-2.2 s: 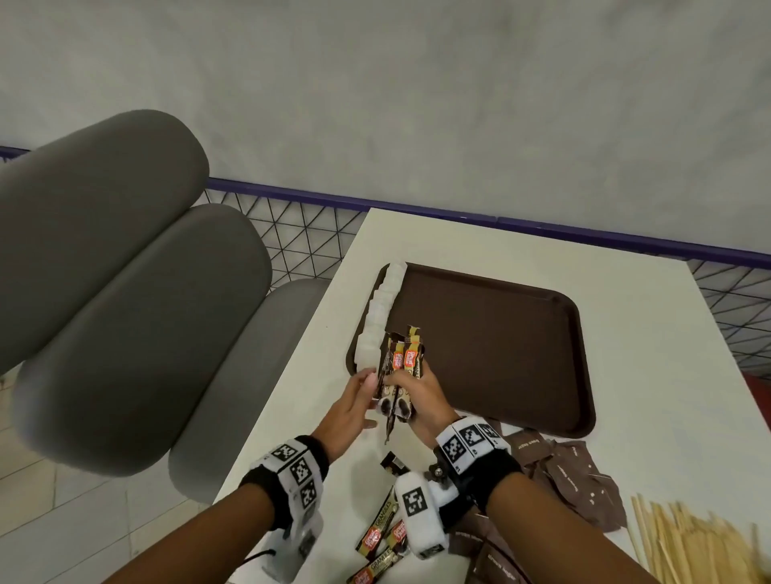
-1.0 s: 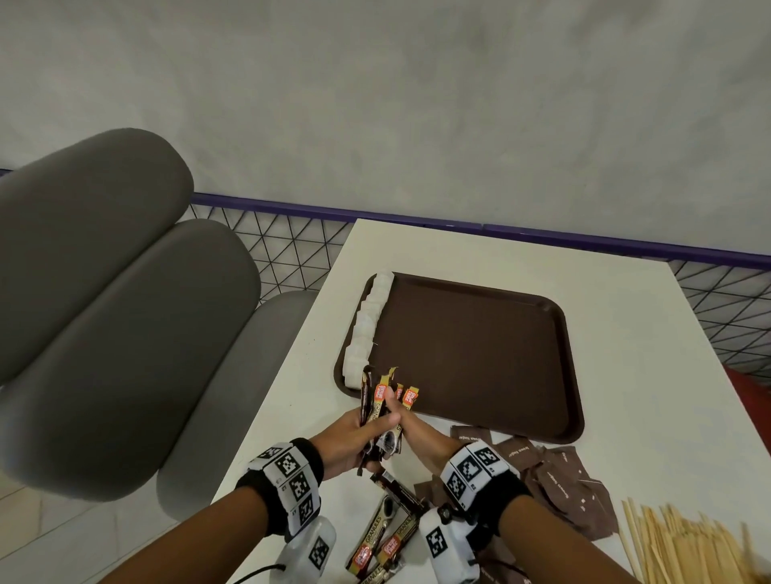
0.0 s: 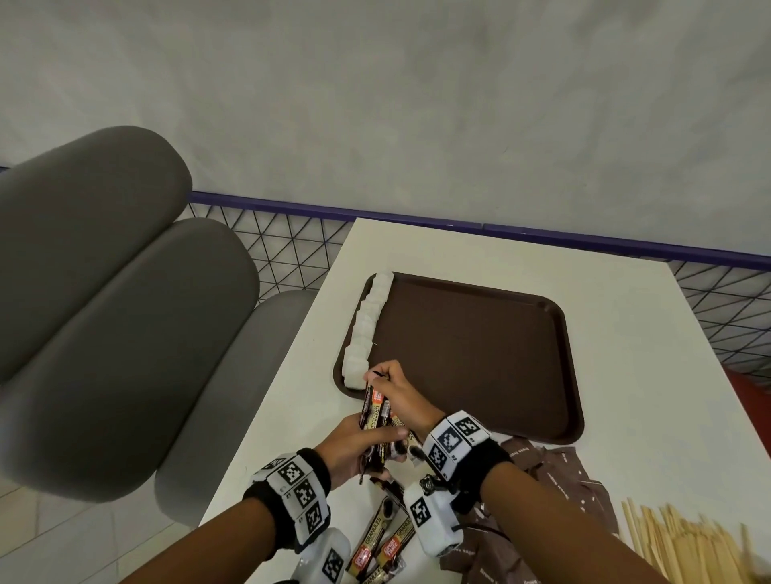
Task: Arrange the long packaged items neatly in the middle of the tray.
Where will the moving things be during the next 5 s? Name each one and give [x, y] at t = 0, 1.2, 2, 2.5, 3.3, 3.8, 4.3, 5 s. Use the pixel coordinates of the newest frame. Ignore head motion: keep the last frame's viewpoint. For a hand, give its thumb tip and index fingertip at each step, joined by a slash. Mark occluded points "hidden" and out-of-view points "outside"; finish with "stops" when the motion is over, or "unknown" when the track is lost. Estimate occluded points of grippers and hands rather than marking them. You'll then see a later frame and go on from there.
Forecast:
bunch of coffee stick sachets: [377, 421] [348, 383] [338, 374] [325, 378] [298, 361] [299, 357] [302, 361] [321, 353]
gold and black coffee stick sachet: hidden hidden [391, 378] [421, 351] [418, 286] [416, 285] stops
left hand: [410, 432]/[410, 425] [376, 378]/[377, 379] [368, 371]/[367, 367] [347, 370]/[354, 373] [327, 370]/[324, 371] [322, 370]/[322, 370] [326, 359]/[324, 356] [345, 345]/[347, 343]
right hand: [367, 373]/[368, 377] [374, 401]/[382, 410] [412, 382]/[413, 372] [438, 358]/[434, 349] [431, 286]/[440, 282] [430, 286]/[438, 284] [424, 285]/[429, 279] [344, 363]/[352, 354]

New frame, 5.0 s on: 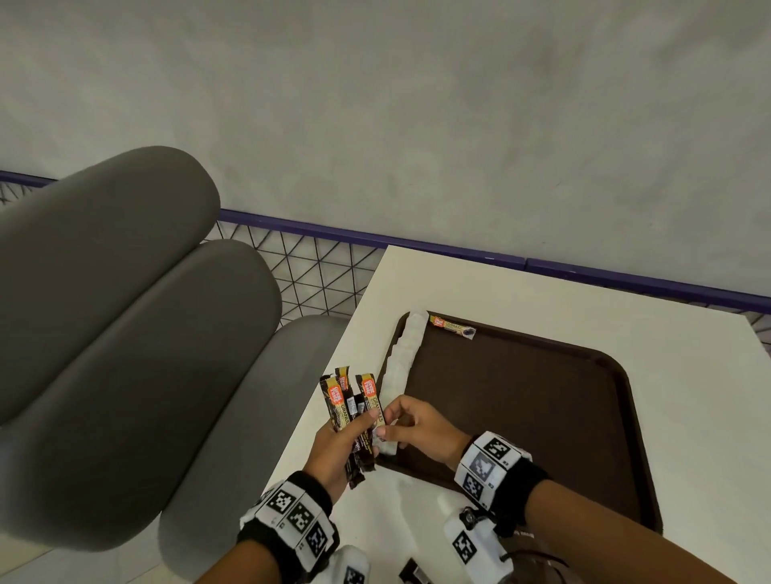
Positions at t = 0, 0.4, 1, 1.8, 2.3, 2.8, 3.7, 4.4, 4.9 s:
bunch of coffee stick sachets: [349, 417] [341, 406] [307, 421] [313, 417] [339, 410] [346, 413] [336, 403] [315, 404] [320, 403]
gold and black coffee stick sachet: [375, 408] [386, 401] [452, 341] stops
gold and black coffee stick sachet: hidden hidden hidden hidden hidden [384, 419] [388, 415] [448, 351] [448, 349]
left hand: [378, 411]/[379, 405] [374, 399]/[373, 397] [341, 418]/[336, 408] [341, 415]/[339, 403] [367, 407]/[371, 399] [373, 412]/[377, 402] [363, 405]/[367, 400] [344, 402]/[342, 393] [348, 408]/[348, 397]
right hand: [375, 430]/[385, 420] [401, 415]/[400, 403] [464, 348]/[475, 344] [462, 342]/[474, 342] [407, 384]/[410, 378] [378, 409]/[370, 395] [414, 421]/[412, 422] [472, 359]/[471, 359] [469, 355]/[472, 359]

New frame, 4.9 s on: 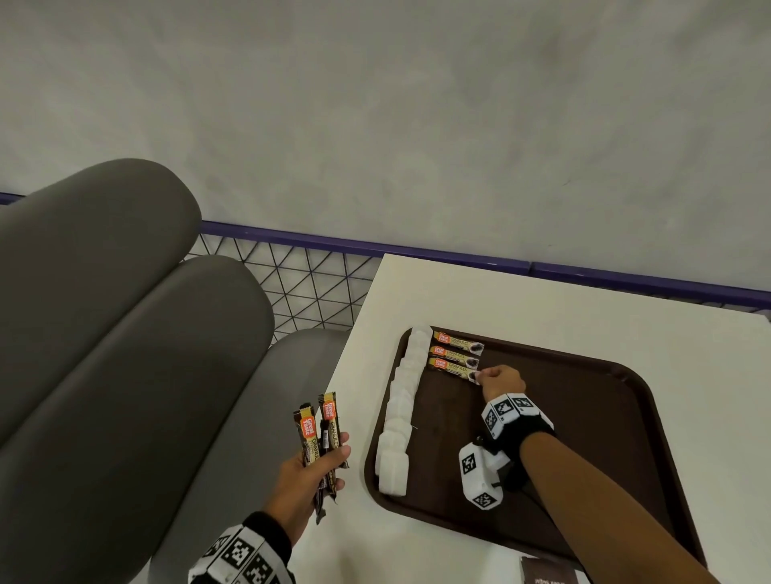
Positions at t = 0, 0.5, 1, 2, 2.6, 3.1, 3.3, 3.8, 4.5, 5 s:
bunch of coffee stick sachets: [318, 446] [344, 450] [362, 455] [330, 434] [317, 453] [310, 455] [310, 455] [321, 458] [338, 450] [332, 446]
gold and black coffee stick sachet: hidden hidden [382, 427] [381, 429] [459, 391] [452, 381] stops
gold and black coffee stick sachet: hidden hidden hidden hidden hidden hidden hidden [344, 463] [380, 448] [397, 434]
left hand: [350, 452]/[349, 435] [373, 454]/[372, 440] [395, 458]/[389, 444] [362, 427]/[364, 428] [350, 441]/[348, 440] [343, 446]/[342, 446] [342, 449]/[343, 446] [350, 443]/[352, 437] [373, 439]/[375, 434] [366, 439]/[368, 434]
right hand: [478, 374]/[481, 377] [439, 393]/[437, 389] [380, 436]/[384, 436] [403, 447]/[402, 435] [481, 401]/[477, 395] [476, 384]/[482, 382] [472, 382]/[478, 383] [471, 380]/[490, 371] [390, 481]/[395, 467] [427, 439]/[425, 437]

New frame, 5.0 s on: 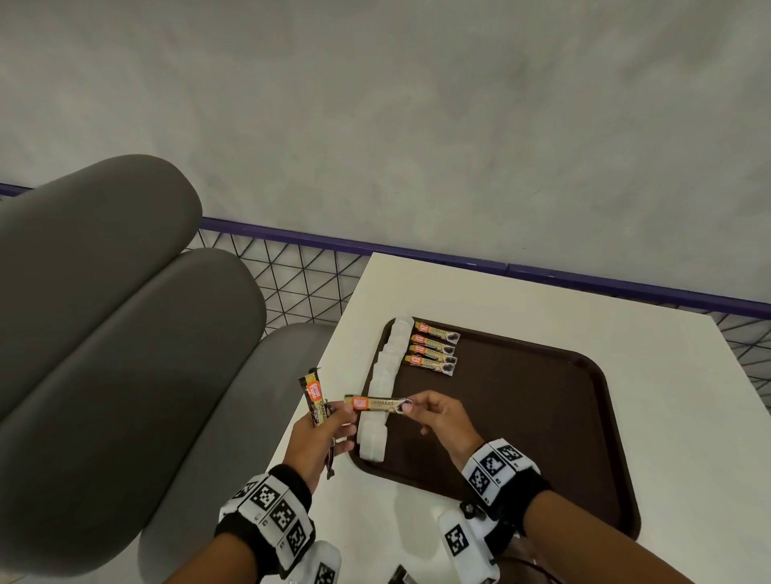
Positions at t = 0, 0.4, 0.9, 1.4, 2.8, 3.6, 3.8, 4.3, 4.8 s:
bunch of coffee stick sachets: [319, 412] [303, 423] [296, 426] [298, 419] [327, 411] [310, 420] [306, 418] [318, 417] [341, 408]
gold and black coffee stick sachet: [377, 403] [430, 375] stops
gold and black coffee stick sachet: hidden hidden [314, 446] [330, 431] [383, 414] [426, 388] stops
left hand: [349, 406]/[351, 403] [328, 416]/[336, 406] [323, 418]/[324, 415] [331, 412]/[331, 408] [357, 426]/[361, 417] [327, 408]/[327, 420] [320, 414]/[323, 420] [327, 417]/[329, 415] [346, 408]/[350, 412]
right hand: [403, 408]/[402, 406] [452, 381]/[449, 385] [442, 381]/[445, 380] [450, 378]/[457, 377] [402, 407]/[399, 394] [442, 395]/[446, 392] [440, 393]/[443, 391] [440, 389]/[454, 385] [375, 410]/[379, 407]

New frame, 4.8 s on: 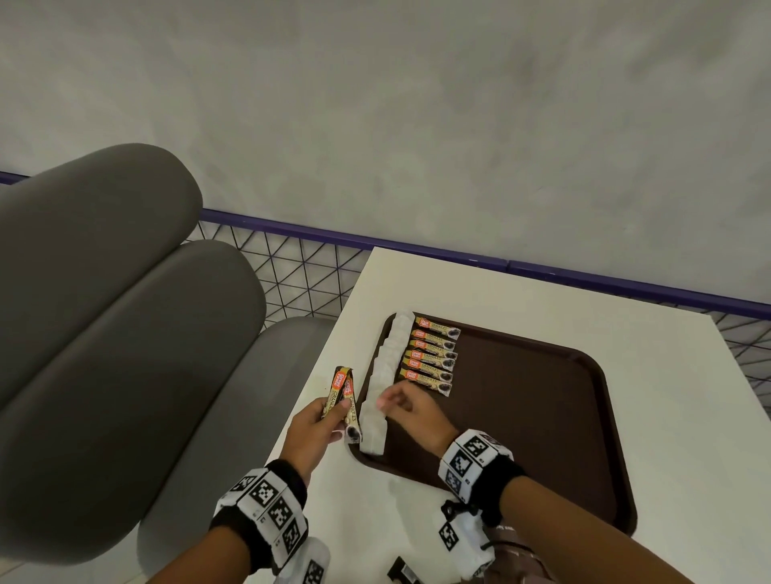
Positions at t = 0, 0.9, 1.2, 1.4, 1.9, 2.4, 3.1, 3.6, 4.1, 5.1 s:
gold and black coffee stick sachet: hidden [408, 391] [425, 393] stops
gold and black coffee stick sachet: hidden [315, 394] [294, 395] [300, 403] [313, 410] [339, 408] [374, 403] [382, 415] [419, 405] [420, 408]
left hand: [347, 402]/[351, 405] [330, 401]/[335, 401] [308, 397]/[314, 399] [308, 407]/[314, 403] [319, 415]/[322, 413] [350, 412]/[348, 409] [336, 400]/[352, 406] [346, 413]/[353, 410] [327, 422]/[334, 416] [368, 528]/[377, 513]
right hand: [376, 403]/[380, 401] [425, 399]/[428, 392] [448, 398]/[445, 394] [442, 397]/[442, 395] [444, 396]/[452, 392] [402, 396]/[401, 402] [391, 399]/[398, 389] [407, 417]/[406, 413] [436, 405]/[435, 405] [451, 454]/[454, 449]

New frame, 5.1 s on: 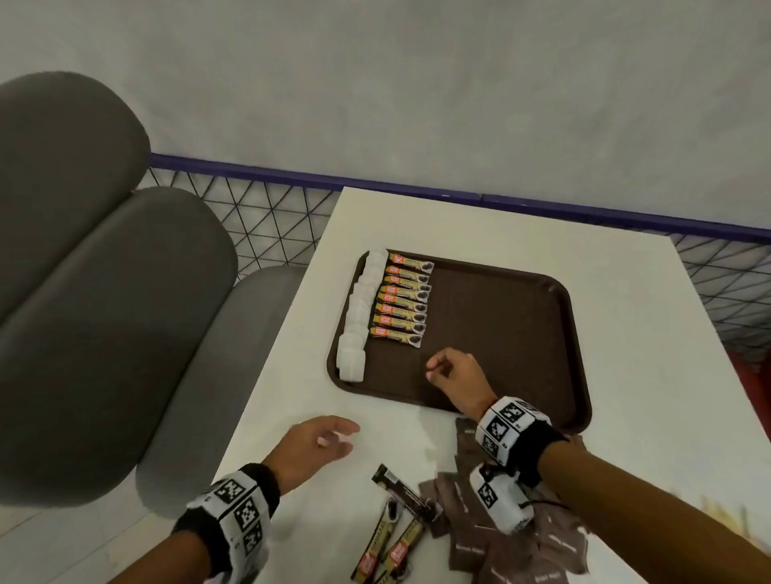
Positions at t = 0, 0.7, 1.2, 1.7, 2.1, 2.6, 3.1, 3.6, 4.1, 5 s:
gold and black coffee stick sachet: [404, 494] [396, 487] [376, 462] [378, 431] [385, 423] [395, 424] [402, 403] [409, 373] [400, 356] [395, 349]
pair of coffee stick sachets: [388, 545] [375, 533] [354, 469] [352, 439] [360, 442] [381, 457] [377, 446] [336, 392] [319, 389] [316, 385]
left hand: [351, 442]/[359, 429] [384, 552]/[378, 442] [347, 481]/[354, 454] [332, 439]/[349, 417] [339, 434]/[348, 407] [382, 456]/[361, 431] [370, 459]/[360, 452] [336, 402]/[327, 406] [317, 395]/[314, 401] [312, 395]/[312, 394]
right hand: [426, 374]/[428, 368] [394, 505]/[400, 470] [385, 465]/[384, 451] [381, 443]/[383, 427] [392, 432]/[382, 423] [407, 426]/[397, 427] [417, 405]/[404, 393] [429, 376]/[415, 365] [419, 360]/[422, 352] [419, 350]/[429, 337]

